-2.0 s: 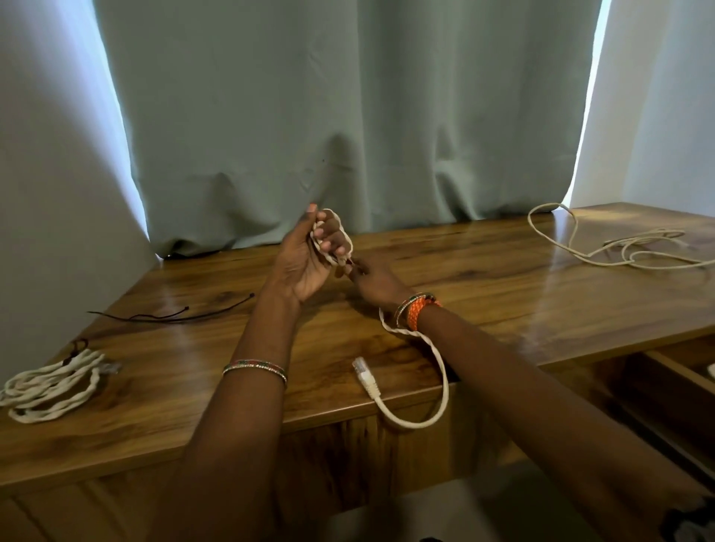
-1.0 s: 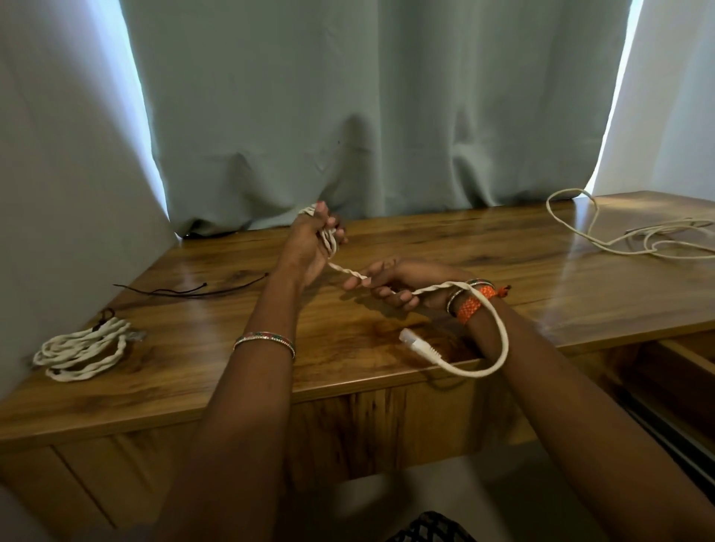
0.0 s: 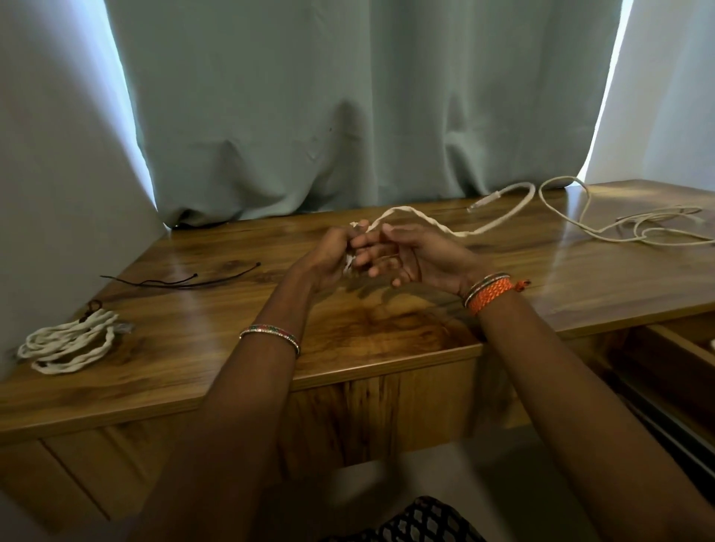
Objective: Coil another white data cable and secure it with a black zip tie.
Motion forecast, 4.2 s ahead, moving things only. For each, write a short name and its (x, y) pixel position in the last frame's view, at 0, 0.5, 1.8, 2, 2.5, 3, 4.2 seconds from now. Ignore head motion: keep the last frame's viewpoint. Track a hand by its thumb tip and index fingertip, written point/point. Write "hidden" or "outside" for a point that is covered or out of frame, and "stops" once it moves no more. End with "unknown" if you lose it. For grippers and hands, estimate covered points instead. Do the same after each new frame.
white twisted data cable: (357, 240) (360, 240) (329, 222) (348, 230) (347, 228) (380, 236) (349, 229)
left hand: (367, 233)/(373, 238) (366, 211)/(376, 225) (317, 172)/(332, 187) (355, 191)/(363, 208) (342, 188)/(352, 199) (385, 218)/(399, 224) (348, 179)/(351, 213)
right hand: (377, 228)/(355, 244) (409, 220)/(393, 173) (344, 289)/(342, 296) (361, 293)/(359, 304) (382, 278)/(349, 281) (375, 158)/(376, 178) (352, 179)/(341, 216)

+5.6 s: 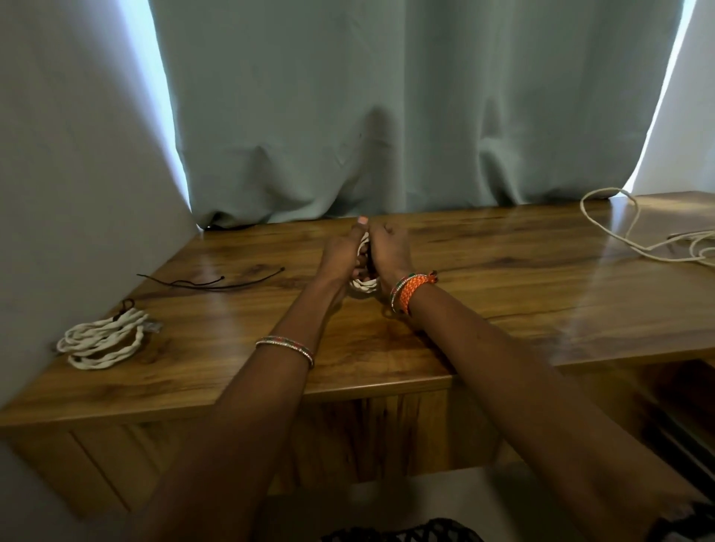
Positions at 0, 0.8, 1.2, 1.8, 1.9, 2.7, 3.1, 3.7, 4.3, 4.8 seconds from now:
white twisted data cable: (364, 270) (188, 219) (186, 230) (224, 238) (250, 234) (321, 244) (312, 242) (296, 240) (342, 217) (340, 222)
long black zip tie: (235, 286) (235, 286) (212, 276) (275, 228) (297, 227) (383, 222) (348, 244) (334, 251) (338, 256) (337, 257)
left hand: (364, 217)/(367, 249) (148, 179)/(170, 211) (151, 194)/(171, 230) (187, 201)/(212, 227) (220, 197)/(241, 219) (296, 214)/(307, 234) (286, 215)/(298, 233) (270, 218)/(285, 234) (307, 198)/(308, 193) (320, 200)/(336, 204)
right hand: (371, 227)/(367, 240) (257, 248)/(261, 261) (229, 281)/(223, 280) (307, 229)/(306, 235) (331, 229)/(326, 235) (374, 210)/(370, 227) (323, 240)/(331, 235) (336, 246)/(326, 248) (339, 226)/(327, 231) (337, 234)/(326, 238)

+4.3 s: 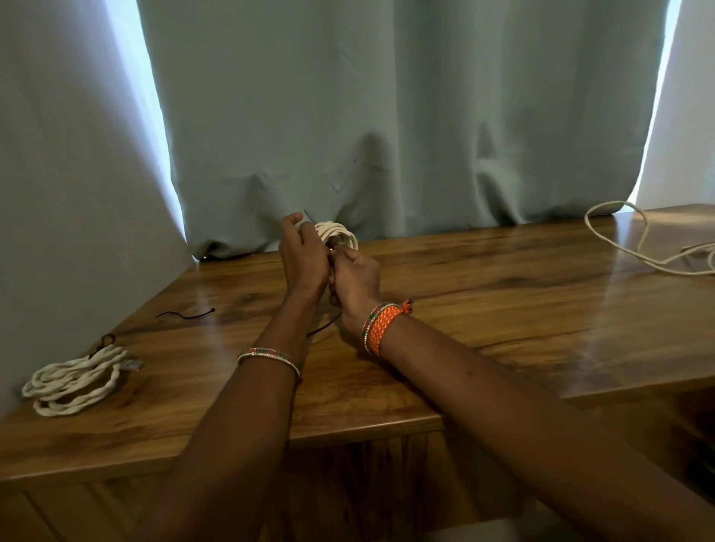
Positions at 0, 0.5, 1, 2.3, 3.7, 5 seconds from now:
white twisted data cable: (336, 239) (335, 245) (310, 272) (360, 279) (360, 270) (375, 279)
long black zip tie: (332, 279) (330, 280) (324, 264) (378, 215) (363, 249) (374, 251)
left hand: (300, 222)/(301, 217) (313, 223)/(330, 227) (307, 232)/(314, 239) (365, 230)/(359, 249) (355, 208)/(356, 220) (367, 212)/(370, 228)
right hand: (334, 249)/(321, 254) (331, 257)/(320, 261) (330, 268)/(317, 275) (391, 144)/(392, 148) (361, 207)/(367, 215) (366, 240)/(372, 250)

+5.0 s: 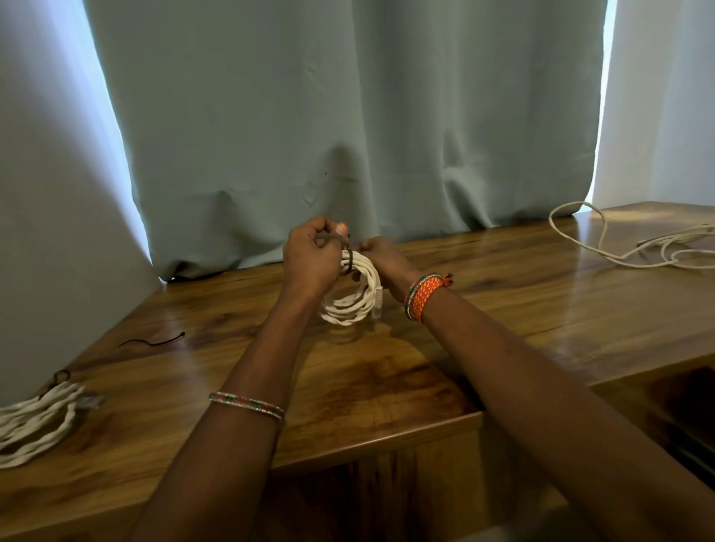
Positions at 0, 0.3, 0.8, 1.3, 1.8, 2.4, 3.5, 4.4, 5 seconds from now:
white twisted data cable: (352, 291) (317, 277) (298, 268) (300, 261) (294, 275) (306, 289) (310, 291) (297, 273) (308, 299)
long black zip tie: (350, 262) (303, 255) (287, 254) (293, 250) (288, 256) (308, 260) (297, 266) (291, 259) (307, 268)
left hand: (340, 223)/(344, 239) (287, 225)/(299, 242) (265, 235)/(278, 246) (269, 219)/(280, 232) (269, 221)/(277, 236) (283, 231)/(283, 246) (275, 233)/(280, 255) (259, 238)/(267, 253) (278, 234)/(277, 248)
right hand: (341, 251)/(348, 261) (323, 233)/(326, 231) (299, 271)/(297, 263) (296, 256)/(298, 264) (300, 268)/(293, 273) (334, 238)/(327, 241) (303, 261)/(292, 276) (294, 265)/(295, 274) (321, 235)/(314, 250)

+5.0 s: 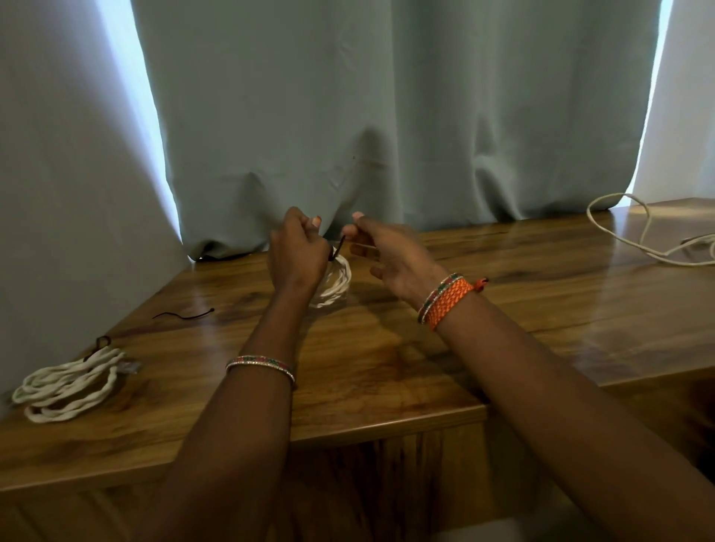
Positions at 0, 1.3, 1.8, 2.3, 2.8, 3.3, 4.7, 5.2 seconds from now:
white twisted data cable: (335, 280) (360, 279) (359, 280) (368, 278) (363, 281) (358, 279) stops
long black zip tie: (336, 249) (363, 247) (363, 248) (374, 244) (368, 249) stops
left hand: (308, 215)/(307, 229) (357, 218)/(356, 237) (361, 220)/(363, 238) (371, 227)/(375, 234) (363, 226)/(362, 232) stops
right hand: (352, 217)/(346, 231) (364, 211)/(360, 217) (363, 225)/(358, 230) (379, 217)/(371, 228) (373, 223)/(377, 217) (370, 225)/(371, 224) stops

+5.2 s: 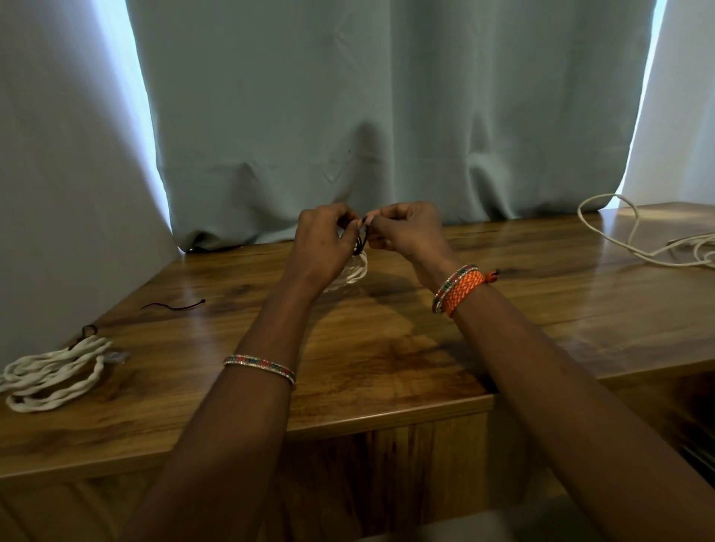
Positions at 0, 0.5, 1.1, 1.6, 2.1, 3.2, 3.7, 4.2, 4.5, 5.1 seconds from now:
white twisted data cable: (352, 268) (349, 279) (356, 282) (357, 269) (367, 277) (405, 266) (378, 226) (389, 233) (398, 246) (389, 271)
long black zip tie: (361, 238) (362, 245) (363, 247) (362, 238) (375, 247) (410, 226) (395, 213) (407, 221) (411, 235) (402, 231)
left hand: (358, 217)/(359, 221) (360, 222)/(363, 229) (360, 216)/(359, 210) (366, 222)/(363, 231) (378, 229)/(373, 239) (406, 235)/(416, 233) (399, 233)/(393, 204) (407, 238)/(407, 211) (397, 246)/(411, 215) (397, 231)/(409, 240)
right hand: (369, 219)/(367, 219) (372, 225)/(374, 221) (366, 220)/(372, 228) (384, 198)/(386, 205) (377, 219)/(384, 225) (413, 189)/(419, 195) (413, 183)/(421, 192) (430, 182)/(435, 188) (433, 187)/(439, 192) (415, 196)/(422, 202)

